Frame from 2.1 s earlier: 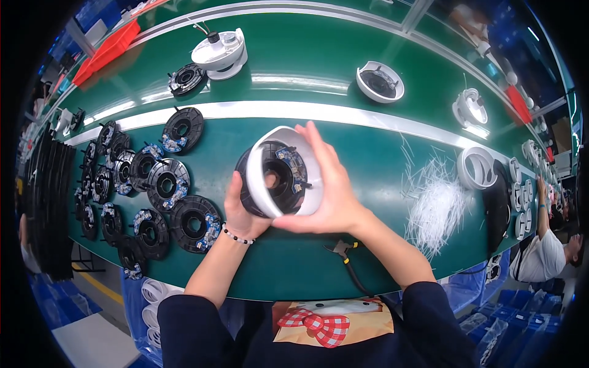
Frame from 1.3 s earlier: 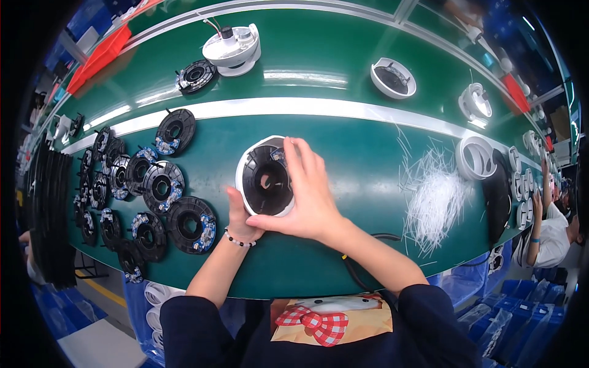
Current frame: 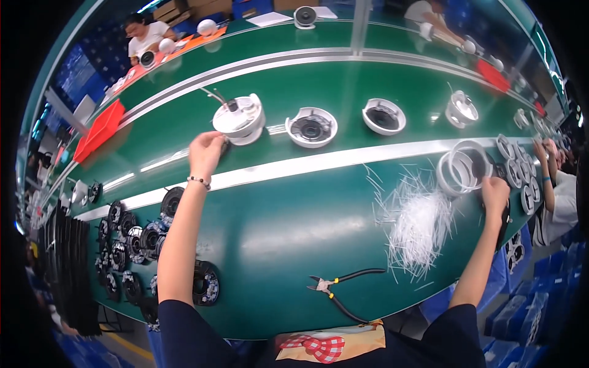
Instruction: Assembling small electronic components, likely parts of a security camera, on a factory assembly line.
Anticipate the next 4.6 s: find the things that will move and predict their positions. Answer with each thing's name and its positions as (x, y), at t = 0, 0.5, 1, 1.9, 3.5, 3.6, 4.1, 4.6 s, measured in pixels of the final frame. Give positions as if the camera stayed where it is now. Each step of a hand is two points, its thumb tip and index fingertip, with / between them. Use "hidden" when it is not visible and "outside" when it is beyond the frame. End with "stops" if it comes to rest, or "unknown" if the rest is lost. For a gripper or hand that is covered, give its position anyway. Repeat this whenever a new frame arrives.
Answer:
white plastic housing ring: (467, 166) (314, 222) (292, 211) (243, 225) (247, 235) (248, 235) (250, 245) (256, 192)
black disc with circuit board: (222, 145) (218, 150) (227, 198) (244, 228) (249, 236) (250, 237) (252, 245) (257, 192)
left hand: (222, 137)/(221, 135) (210, 152)/(205, 147) (227, 211)/(210, 195) (213, 232)/(233, 212) (198, 228)/(239, 210) (198, 227)/(239, 211) (205, 224)/(242, 216) (222, 177)/(245, 170)
right hand: (487, 174)/(489, 183) (338, 202)/(347, 204) (291, 231)/(316, 177) (242, 256)/(264, 188) (237, 271)/(250, 199) (238, 271)/(251, 198) (252, 279)/(234, 206) (250, 234)/(267, 170)

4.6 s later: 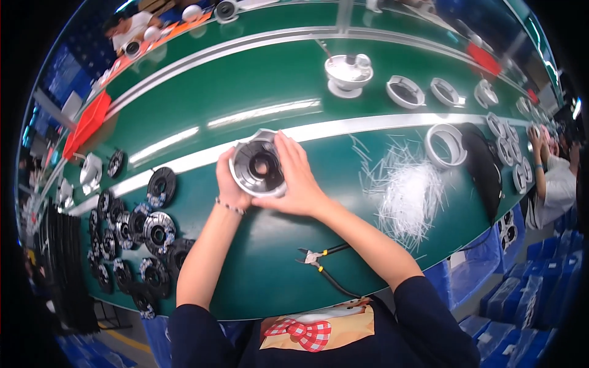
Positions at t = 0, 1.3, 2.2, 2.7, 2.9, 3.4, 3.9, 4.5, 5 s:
white plastic housing ring: (260, 165) (312, 98) (312, 98) (312, 98) (312, 98) (312, 98) (312, 98) (311, 113) (305, 123)
black disc with circuit board: (260, 166) (312, 99) (312, 99) (312, 99) (312, 99) (312, 99) (312, 99) (310, 113) (305, 118)
white camera body with wires: (348, 74) (374, 77) (333, 190) (330, 185) (330, 185) (315, 194) (254, 87) (285, 86) (285, 86)
black and yellow cutting pliers: (323, 260) (399, 246) (348, 166) (353, 161) (448, 136) (349, 269) (322, 251) stops
left hand: (230, 149)/(253, 142) (362, 80)/(364, 78) (303, 184)/(297, 176) (292, 174)/(292, 170) (324, 147)/(330, 136) (299, 183)/(296, 181) (246, 88)/(248, 93) (289, 101)/(299, 109) (278, 103)/(294, 108)
right hand: (262, 205)/(280, 139) (405, 268)/(392, 242) (369, 162)/(344, 146) (373, 159)/(352, 146) (431, 148)/(436, 109) (369, 270)/(347, 249) (340, 137)/(346, 130) (326, 104)/(327, 101) (303, 124)/(320, 88)

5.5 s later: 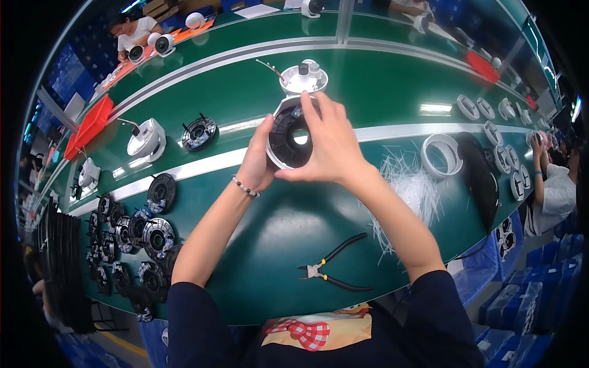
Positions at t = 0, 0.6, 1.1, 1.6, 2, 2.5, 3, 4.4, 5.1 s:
white plastic housing ring: (294, 135) (253, 118) (294, 120) stops
black disc with circuit board: (295, 136) (253, 119) (294, 120) stops
black and yellow cutting pliers: (326, 270) (308, 279) (311, 278) (326, 194) (181, 81) (190, 95) (187, 103) (240, 260) (240, 260)
black disc with circuit board: (199, 133) (199, 133) (209, 132) (211, 132) (211, 132) (211, 132) (211, 132) (230, 140) (175, 219)
white plastic housing ring: (442, 155) (442, 155) (442, 155) (442, 155) (442, 155) (442, 155) (442, 155) (394, 155) (348, 138)
white camera body with wires: (146, 140) (146, 140) (146, 140) (146, 140) (152, 139) (161, 138) (170, 135) (190, 134) (190, 134)
left hand: (270, 115)/(298, 116) (241, 103)/(252, 114) (198, 124)/(190, 121) (144, 131)/(141, 129) (153, 134)/(152, 133) (162, 126)/(160, 127) (165, 116)/(162, 115) (223, 146)/(228, 138) (182, 232)/(168, 216)
right hand: (285, 175)/(311, 97) (314, 317)/(297, 269) (326, 292)/(318, 264) (315, 226)/(310, 192) (188, 85)/(172, 73) (196, 95)/(181, 89) (194, 100)/(182, 96) (388, 138)/(401, 147) (322, 139)/(337, 147)

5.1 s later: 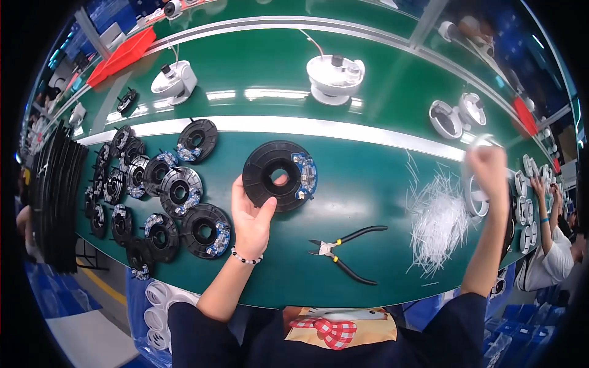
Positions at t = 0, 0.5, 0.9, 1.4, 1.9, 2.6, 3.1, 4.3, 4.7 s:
black and yellow cutting pliers: (338, 250) (338, 250) (338, 250) (338, 250) (338, 250) (338, 250) (338, 250) (407, 210) (398, 173)
black disc with circuit board: (280, 176) (261, 170) (268, 166) (289, 178) (284, 185) (287, 192) (333, 119) (422, 110) (422, 110)
white plastic housing ring: (479, 161) (345, 178) (350, 182) (307, 174) (284, 186) (285, 193) (334, 118) (416, 113) (416, 113)
white camera body with wires: (174, 81) (174, 81) (174, 81) (174, 81) (174, 81) (174, 81) (174, 81) (316, 100) (339, 181)
left hand: (276, 197)/(258, 169) (262, 192)/(240, 166) (269, 187)/(246, 166) (289, 210)/(292, 166) (246, 167)/(289, 159) (248, 172)/(292, 168) (306, 99)/(324, 103) (296, 113)/(303, 104) (319, 184)/(312, 162)
right hand: (470, 153)/(475, 166) (328, 192)/(346, 139) (337, 209)/(368, 145) (298, 194)/(329, 138) (283, 229)/(298, 140) (280, 229)/(298, 151) (343, 228)/(365, 174) (410, 251)/(399, 197) (417, 200)/(409, 162)

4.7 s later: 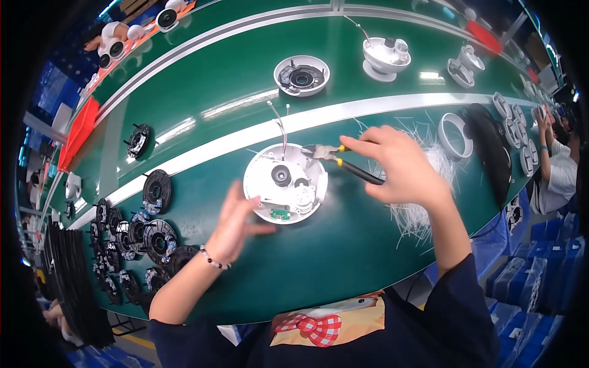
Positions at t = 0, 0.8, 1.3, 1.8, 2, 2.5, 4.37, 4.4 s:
black and yellow cutting pliers: (341, 155) (350, 154) (321, 276) (310, 274) stops
white camera body with wires: (285, 183) (285, 183) (285, 183) (266, 66) (262, 62) (285, 43) stops
black disc with circuit board: (139, 141) (139, 141) (139, 141) (139, 141) (139, 141) (175, 128) (200, 217) (201, 217)
white plastic housing ring: (456, 136) (456, 136) (456, 136) (456, 136) (453, 137) (427, 120) (208, 218) (209, 218)
left hand: (262, 198)/(254, 175) (235, 139)/(234, 136) (253, 145)/(250, 128) (253, 71)/(261, 75) (252, 62)/(250, 79) (166, 124)/(152, 114) (169, 212)/(199, 190) (169, 211)/(201, 189)
right hand: (376, 177)/(349, 139) (386, 176)/(358, 141) (352, 285)/(329, 262) (438, 159)/(450, 138) (444, 145)/(457, 129) (414, 153)/(413, 149) (219, 254)/(184, 174) (219, 254)/(186, 172)

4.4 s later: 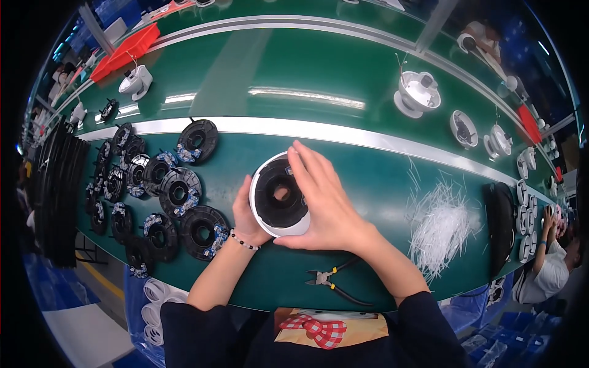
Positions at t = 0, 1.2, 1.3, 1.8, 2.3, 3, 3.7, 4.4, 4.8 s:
black disc with circuit board: (281, 193) (288, 194) (291, 191) (302, 84) (320, 73) stops
white plastic housing ring: (282, 196) (286, 194) (290, 191) (302, 84) (321, 72) stops
left hand: (239, 172)/(283, 165) (250, 175)/(292, 166) (270, 186)/(295, 167) (281, 69)/(285, 74) (196, 125)/(184, 94) (205, 296)/(190, 287) (130, 266)/(128, 230) (479, 174)/(476, 170) (479, 183)/(473, 166)
right hand: (285, 234)/(297, 147) (291, 229)/(295, 153) (289, 227)/(299, 153) (328, 248)/(337, 199) (335, 288)/(334, 235) (285, 313)/(270, 277) (303, 317)/(302, 289) (506, 192)/(493, 182) (506, 192)/(500, 184)

